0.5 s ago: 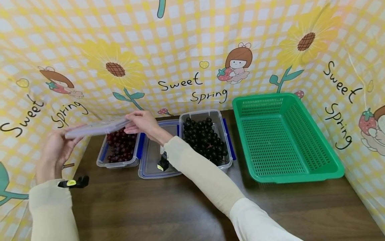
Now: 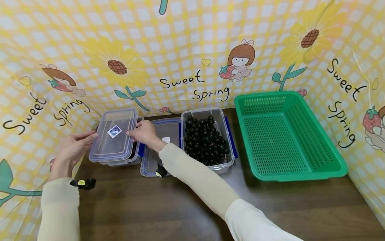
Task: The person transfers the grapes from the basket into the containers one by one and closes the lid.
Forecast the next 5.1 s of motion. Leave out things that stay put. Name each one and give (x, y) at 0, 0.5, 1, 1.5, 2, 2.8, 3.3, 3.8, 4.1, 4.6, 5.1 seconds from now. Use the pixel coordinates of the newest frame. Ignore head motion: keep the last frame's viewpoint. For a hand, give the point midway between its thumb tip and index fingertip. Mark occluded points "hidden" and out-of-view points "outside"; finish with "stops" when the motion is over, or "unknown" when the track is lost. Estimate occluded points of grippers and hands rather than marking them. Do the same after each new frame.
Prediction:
small clear lid with blue trim and diamond label: (114, 135) (118, 138) (120, 138) stops
left hand: (96, 133) (100, 135) (101, 135) (101, 136) (102, 136) (102, 136) (103, 136) (106, 138) (103, 141) unknown
right hand: (125, 131) (129, 136) (129, 136) (131, 128) (133, 130) (133, 131) (133, 132) (134, 136) stops

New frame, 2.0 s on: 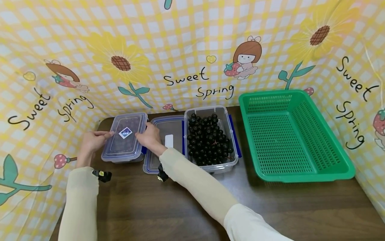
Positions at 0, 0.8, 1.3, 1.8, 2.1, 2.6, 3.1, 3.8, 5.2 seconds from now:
right hand: (136, 127) (137, 128) (137, 129) (137, 133) stops

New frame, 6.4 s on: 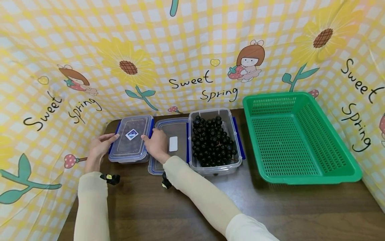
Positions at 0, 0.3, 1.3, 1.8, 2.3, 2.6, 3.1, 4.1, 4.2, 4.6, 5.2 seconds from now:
left hand: (112, 134) (112, 134) (111, 134) (111, 135) (110, 134) (110, 135) (109, 134) (123, 138) (128, 141) (145, 157) (148, 163)
right hand: (142, 133) (140, 132) (142, 132) (141, 131) (139, 132) (139, 132) (139, 132) (154, 123) (156, 122) (162, 123) (163, 121)

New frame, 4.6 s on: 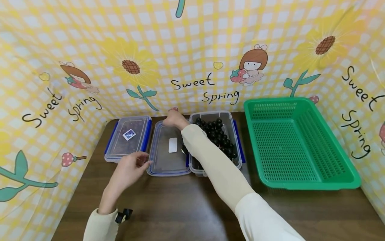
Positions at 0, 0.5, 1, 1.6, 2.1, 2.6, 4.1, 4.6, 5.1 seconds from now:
large clear lid with blue trim and rectangular label: (171, 147) (171, 146) (171, 147) (169, 147) (169, 145) (169, 144) (158, 135) (168, 133) (185, 127)
left hand: (145, 158) (148, 164) (144, 164) (141, 163) (139, 162) (139, 160) (124, 152) (136, 149) (155, 144)
right hand: (162, 123) (163, 121) (165, 123) (166, 123) (165, 116) (169, 122) (175, 105) (187, 101) (198, 98)

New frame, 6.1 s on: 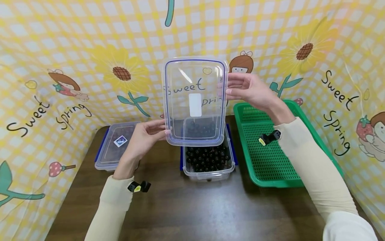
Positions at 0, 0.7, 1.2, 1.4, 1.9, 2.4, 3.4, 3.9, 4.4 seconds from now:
large clear lid with blue trim and rectangular label: (196, 102) (202, 116) (204, 133) (207, 135) (208, 138) (208, 139) (203, 141) stops
left hand: (164, 125) (165, 114) (174, 117) (177, 122) (181, 127) (180, 129) (177, 131) stops
right hand: (217, 85) (220, 110) (221, 121) (221, 124) (219, 125) (219, 133) (213, 134) (214, 129) (217, 124)

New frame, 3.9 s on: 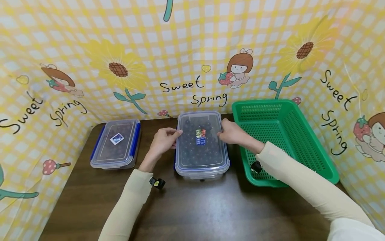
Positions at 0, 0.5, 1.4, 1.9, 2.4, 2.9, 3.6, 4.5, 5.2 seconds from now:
right hand: (212, 128) (215, 123) (212, 129) (213, 126) (213, 128) (212, 130) (214, 132) (210, 134) (211, 138)

